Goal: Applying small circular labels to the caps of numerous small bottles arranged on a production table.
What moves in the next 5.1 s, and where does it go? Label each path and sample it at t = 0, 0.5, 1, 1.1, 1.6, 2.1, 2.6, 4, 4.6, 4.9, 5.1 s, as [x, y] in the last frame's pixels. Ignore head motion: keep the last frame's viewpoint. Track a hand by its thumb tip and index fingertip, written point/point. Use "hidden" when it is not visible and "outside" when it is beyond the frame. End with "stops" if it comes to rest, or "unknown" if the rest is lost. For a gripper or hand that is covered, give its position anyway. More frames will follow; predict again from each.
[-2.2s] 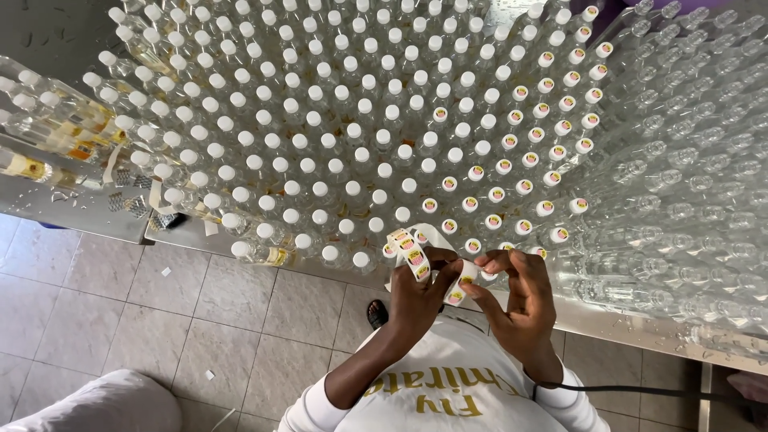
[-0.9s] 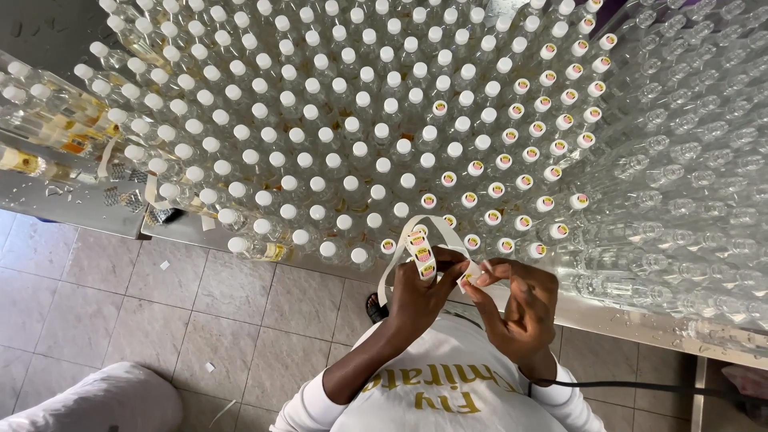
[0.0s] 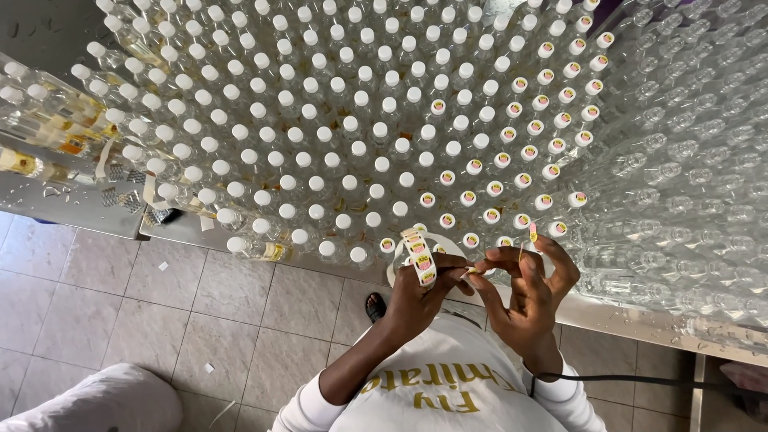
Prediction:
strip of round labels: [421, 258] [376, 263] [212, 371] [219, 377] [217, 364] [225, 361] [227, 355] [257, 334] [262, 333] [267, 334] [276, 329]
blank backing paper strip: [439, 242] [401, 239] [306, 342] [301, 349] [302, 348] [303, 337] [305, 335] [326, 320] [334, 318] stops
left hand: [460, 270]/[471, 264] [412, 266]/[421, 261] [257, 395]/[280, 395] [257, 395]/[282, 396] [256, 380]/[276, 383] [260, 374]/[283, 375] [260, 366]/[285, 368] [290, 351]/[312, 349] [297, 348]/[314, 349] [302, 350]/[320, 352] [311, 340]/[326, 341]
right hand: [480, 273]/[521, 265] [485, 278]/[533, 249] [401, 224]/[407, 191] [401, 214]/[404, 182] [389, 207]/[387, 179] [403, 184]/[410, 155] [400, 176]/[399, 147] [415, 155]/[424, 133] [455, 144]/[458, 143] [452, 144]/[456, 144] [450, 145]/[456, 132]

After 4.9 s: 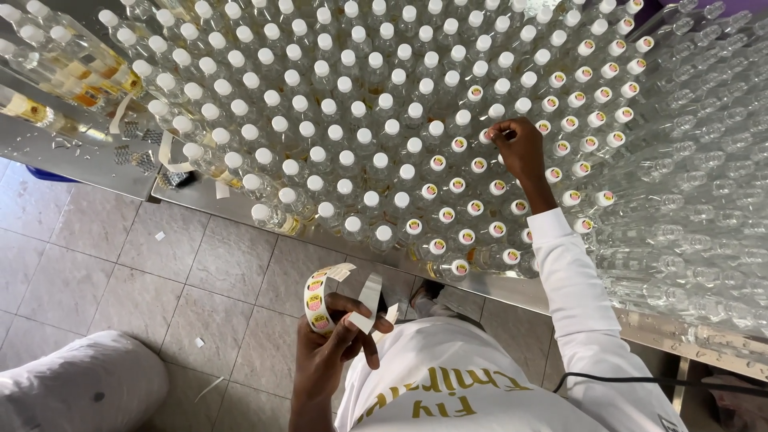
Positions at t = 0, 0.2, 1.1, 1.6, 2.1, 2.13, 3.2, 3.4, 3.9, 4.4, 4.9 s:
strip of round labels: [314, 296] [326, 292] [201, 369] [132, 425] [180, 353] [186, 343] [412, 297] [409, 284] [400, 298] [371, 261] [374, 267]
blank backing paper strip: [370, 295] [374, 291] [288, 315] [223, 291] [93, 120] [125, 144] stops
left hand: [351, 314]/[365, 319] [362, 304]/[373, 309] [252, 376]/[266, 369] [158, 406]/[165, 372] [192, 355]/[222, 343] [197, 347]/[228, 334] [350, 277]/[382, 278] [388, 289]/[395, 296] [378, 307]/[360, 308] [393, 284]/[384, 288] [393, 281]/[392, 284]
right hand: [490, 131]/[493, 132] [487, 132]/[494, 119] [309, 329]/[295, 305] [179, 269]/[163, 288] [116, 137]/[93, 131] [119, 154]/[108, 149] [430, 283]/[440, 255] [410, 297]/[413, 270] [438, 299]/[434, 281] [405, 304]/[403, 293] [401, 316]/[393, 305]

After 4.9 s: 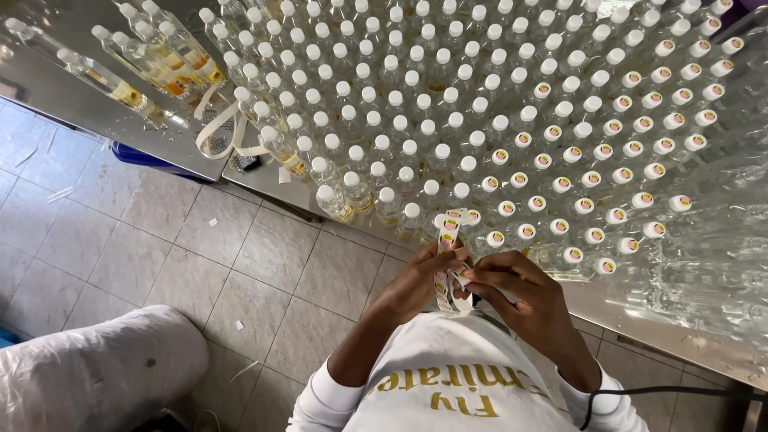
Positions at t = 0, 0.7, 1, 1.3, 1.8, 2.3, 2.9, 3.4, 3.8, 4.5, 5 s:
strip of round labels: [448, 240] [427, 233] [435, 230] [442, 233] [462, 234] [463, 240] [465, 247] [460, 245] [472, 243] stops
left hand: [464, 256]/[462, 260] [461, 245]/[441, 248] [480, 250]/[452, 262] [478, 244]/[457, 254] [492, 256]/[504, 244] [488, 256]/[502, 250] [487, 257]/[502, 250] [487, 251]/[495, 249] [498, 261]/[508, 243] [494, 257]/[503, 249] [497, 250]/[504, 254]
right hand: [473, 288]/[468, 275] [499, 282]/[497, 277] [487, 262]/[498, 249] [496, 261]/[515, 238] [505, 263]/[520, 233] [507, 260]/[516, 245] [511, 261]/[514, 256] [495, 274]/[513, 249] [516, 264]/[570, 233] [516, 260]/[538, 243] [523, 271]/[548, 262]

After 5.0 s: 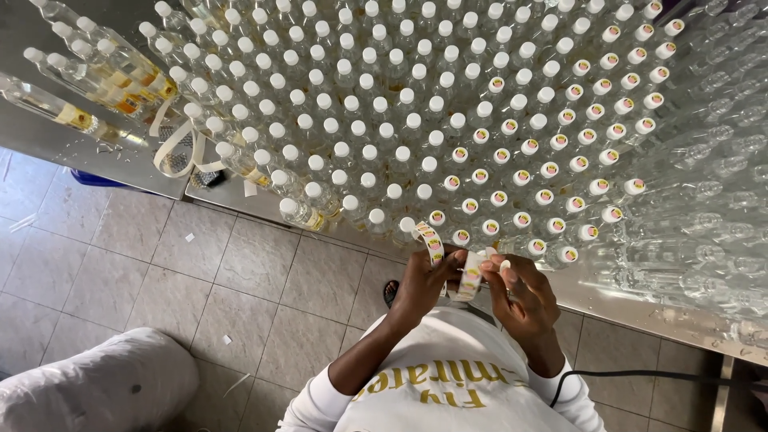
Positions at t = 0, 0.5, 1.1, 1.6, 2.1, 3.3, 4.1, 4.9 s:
strip of round labels: [433, 246] [436, 247] [440, 252] [439, 251] [443, 251] [362, 298] stops
left hand: [460, 252]/[469, 254] [464, 256]/[469, 247] [463, 263]/[479, 246] [469, 260]/[476, 251] [474, 264]/[480, 259] [391, 311]/[401, 312] stops
right hand: [484, 272]/[503, 265] [476, 270]/[491, 252] [485, 262]/[520, 232] [482, 271]/[514, 248] [483, 274]/[507, 240] [400, 221]/[394, 193] [422, 196]/[429, 161] [419, 183]/[426, 147]

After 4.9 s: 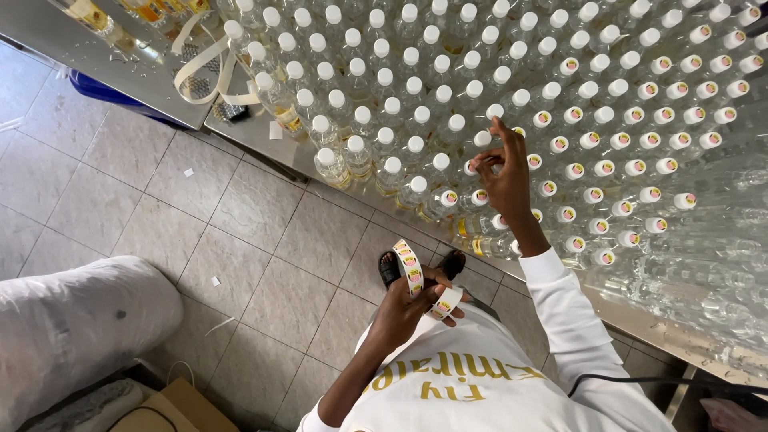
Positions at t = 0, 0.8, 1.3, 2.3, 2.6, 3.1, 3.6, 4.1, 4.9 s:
strip of round labels: [410, 268] [409, 265] [410, 264] [411, 260] [400, 252] [395, 231] [409, 235] [418, 231] [437, 232]
left hand: [440, 286]/[451, 285] [438, 282]/[448, 281] [439, 280]/[449, 279] [439, 278]/[450, 276] [434, 256]/[441, 253] [425, 228]/[430, 223] [444, 243]/[455, 230] [448, 235]/[457, 228] [466, 238]/[470, 235]
right hand: [476, 157]/[497, 118] [487, 137]/[497, 107] [504, 115]/[505, 100] [497, 105]/[496, 99] [501, 125]/[495, 117] [442, 253]/[445, 227] [455, 248]/[453, 240] [467, 259]/[465, 254] [479, 241]/[485, 222]

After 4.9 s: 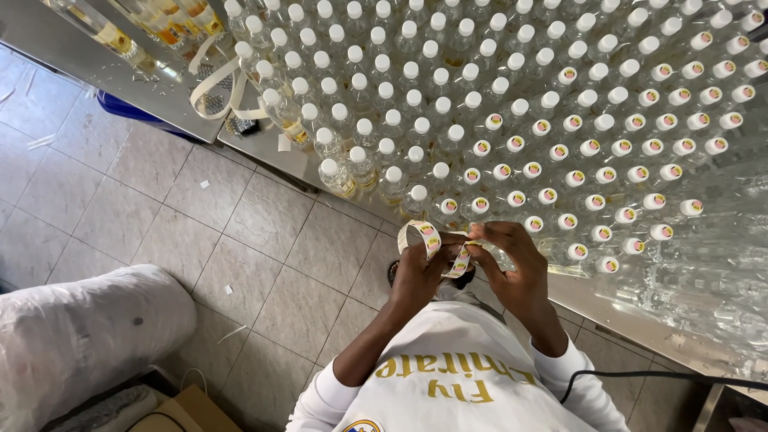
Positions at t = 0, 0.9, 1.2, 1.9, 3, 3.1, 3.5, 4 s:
strip of round labels: [430, 238] [437, 233] [447, 233] [447, 240] [453, 238] [453, 238] [436, 238] [383, 258]
left hand: [459, 244]/[464, 240] [463, 240]/[468, 234] [474, 249]/[486, 233] [482, 252]/[488, 246] [480, 249]/[485, 240] [484, 252]/[490, 243] [464, 250]/[471, 244] [415, 265]/[425, 263]
right hand: [470, 246]/[474, 227] [471, 264]/[477, 241] [487, 249]/[522, 215] [494, 251]/[520, 224] [486, 255]/[506, 232] [487, 254]/[506, 231] [474, 251]/[491, 224] [421, 187]/[429, 155]

